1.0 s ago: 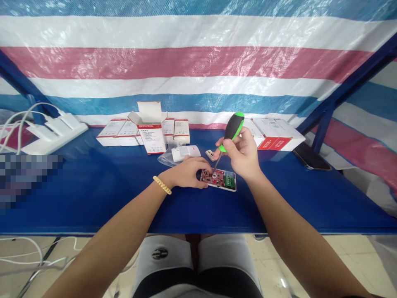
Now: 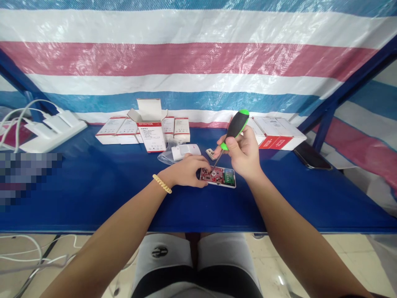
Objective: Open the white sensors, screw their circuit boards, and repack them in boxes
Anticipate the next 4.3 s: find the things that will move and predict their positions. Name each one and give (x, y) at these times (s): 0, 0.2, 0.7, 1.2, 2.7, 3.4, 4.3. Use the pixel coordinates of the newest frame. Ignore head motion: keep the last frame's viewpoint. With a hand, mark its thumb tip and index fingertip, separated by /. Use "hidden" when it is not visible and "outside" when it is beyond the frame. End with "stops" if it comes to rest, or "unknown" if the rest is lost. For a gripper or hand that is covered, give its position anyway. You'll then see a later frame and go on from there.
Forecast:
left hand: (207, 184)/(210, 174) (207, 184)/(209, 173) (208, 183)/(211, 173) (209, 184)/(210, 174) (211, 180)/(214, 167) (211, 183)/(211, 171) (211, 183)/(211, 169)
right hand: (226, 138)/(230, 130) (224, 138)/(230, 130) (223, 139)/(231, 129) (223, 138)/(232, 128) (218, 141)/(222, 137) (218, 141)/(221, 134) (225, 137)/(219, 134)

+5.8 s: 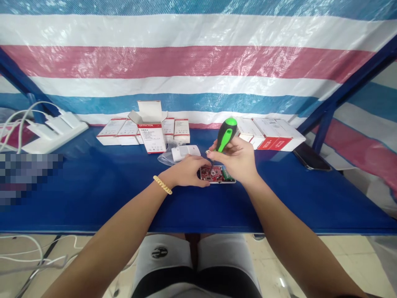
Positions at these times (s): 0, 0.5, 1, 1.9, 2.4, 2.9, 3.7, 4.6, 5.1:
green and black screwdriver: (224, 139) (220, 136) (226, 136) (225, 136) (237, 139) (229, 137) (256, 135) (231, 147) (239, 150)
left hand: (210, 184)/(210, 172) (211, 185)/(210, 172) (211, 185)/(209, 171) (210, 185)/(209, 171) (211, 185)/(211, 170) (210, 185)/(209, 171) (208, 189)/(210, 168) (183, 150)/(187, 144) (190, 157)/(189, 146)
right hand: (206, 153)/(214, 146) (216, 143)/(214, 139) (221, 138)/(216, 134) (218, 141)/(217, 137) (223, 139)/(224, 130) (211, 145)/(223, 141) (256, 118)/(248, 120) (233, 148)/(235, 144) (213, 157)/(212, 152)

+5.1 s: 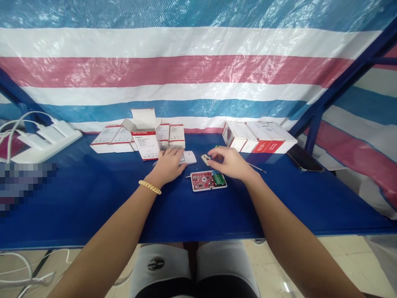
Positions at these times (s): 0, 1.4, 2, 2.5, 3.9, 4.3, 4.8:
white sensor base with red circuit board: (208, 180) (200, 181) (200, 176) (200, 173) (196, 166) (196, 164) (200, 164)
white sensor cover: (185, 158) (199, 172) (200, 166) (200, 161) (195, 156) (196, 155) (202, 158)
left hand: (186, 163)/(185, 151) (189, 192)/(194, 158) (191, 177)/(190, 141) (199, 171)/(195, 145) (189, 150)/(184, 143) (189, 148)/(180, 139) (194, 153)/(188, 139)
right hand: (208, 162)/(207, 157) (205, 183)/(198, 164) (206, 181)/(201, 162) (205, 181)/(202, 161) (198, 173)/(191, 147) (194, 175)/(193, 148) (206, 176)/(200, 161)

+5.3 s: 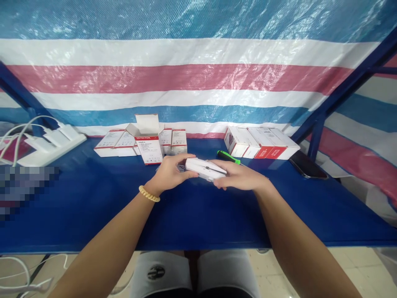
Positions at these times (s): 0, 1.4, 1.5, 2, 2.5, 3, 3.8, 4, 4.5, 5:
white sensor base with red circuit board: (205, 173) (193, 177) (194, 173) (188, 166) (190, 177) (194, 178) (196, 179) (198, 182) (199, 176) (191, 171)
white sensor cover: (206, 167) (196, 171) (196, 168) (188, 161) (191, 173) (194, 174) (197, 176) (199, 178) (199, 173) (192, 168)
left hand: (200, 175)/(196, 157) (203, 183)/(199, 162) (201, 179)/(197, 159) (195, 165)/(190, 154) (196, 178)/(194, 164) (198, 180)/(198, 170) (200, 178)/(199, 172) (203, 179)/(202, 174) (205, 175)/(203, 167) (195, 170)/(196, 164)
right hand: (213, 184)/(200, 166) (194, 173)/(197, 168) (202, 163)/(201, 162) (218, 163)/(215, 166) (219, 165)/(218, 169) (202, 176)/(204, 176) (201, 178)/(207, 175) (204, 181)/(205, 170) (206, 174)/(207, 164) (230, 161)/(234, 159)

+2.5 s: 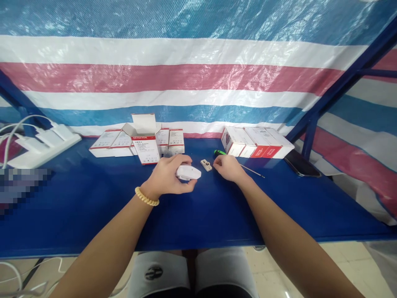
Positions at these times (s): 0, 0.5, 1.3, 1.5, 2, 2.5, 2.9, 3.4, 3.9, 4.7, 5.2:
green and black screwdriver: (220, 153) (220, 153) (220, 153) (220, 153) (220, 153) (227, 157) (237, 139) (248, 144) (242, 145) (228, 145) (224, 153)
white sensor base with red circuit board: (187, 176) (191, 178) (193, 179) (195, 181) (196, 176) (188, 170) (187, 170) (187, 166) (188, 167) (182, 163) (181, 163)
white sensor cover: (189, 172) (191, 174) (194, 175) (196, 178) (197, 172) (189, 168) (188, 167) (188, 163) (189, 164) (182, 160) (181, 161)
left hand: (193, 178)/(191, 164) (195, 179)/(195, 169) (197, 177)/(196, 172) (200, 179)/(199, 173) (202, 175)/(200, 166) (192, 169)/(193, 164) (191, 171)/(193, 162) (190, 165)/(190, 160) (190, 166)/(191, 160) (182, 159)/(185, 157) (182, 161)/(184, 157)
right hand: (216, 165)/(215, 168) (199, 176)/(201, 175) (198, 178)/(204, 174) (201, 180)/(202, 170) (203, 173)/(204, 163) (227, 161)/(231, 159) (231, 141)/(234, 143) (239, 139)/(248, 141) (232, 141)/(244, 142) (236, 136)/(245, 132) (236, 137)/(238, 151)

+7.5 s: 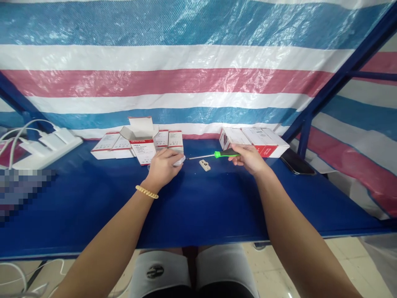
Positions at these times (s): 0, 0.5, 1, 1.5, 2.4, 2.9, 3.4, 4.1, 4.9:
green and black screwdriver: (223, 154) (231, 151) (224, 156) stops
white sensor base with red circuit board: (179, 163) (205, 182) (205, 183) (201, 179) (201, 178) (207, 180) stops
white sensor cover: (179, 161) (202, 174) (201, 174) (200, 174) (200, 173) (206, 175) stops
clear plastic bag: hidden (166, 166) (166, 166) (172, 168) (178, 166) (183, 174) (180, 173) (193, 179) (195, 185)
left hand: (182, 160)/(183, 156) (206, 184)/(213, 180) (206, 185)/(210, 183) (169, 169)/(174, 166) (178, 163)/(175, 166) (190, 179)/(182, 180) (175, 158)/(174, 160) (195, 170)/(193, 157) (195, 169)/(191, 170)
right hand: (229, 143)/(230, 151) (236, 147)/(238, 151) (224, 161)/(232, 159) (204, 164)/(209, 168) (203, 186)/(207, 175) (207, 184)/(205, 169) (200, 171)/(198, 165) (201, 164)/(199, 162) (202, 169)/(198, 165)

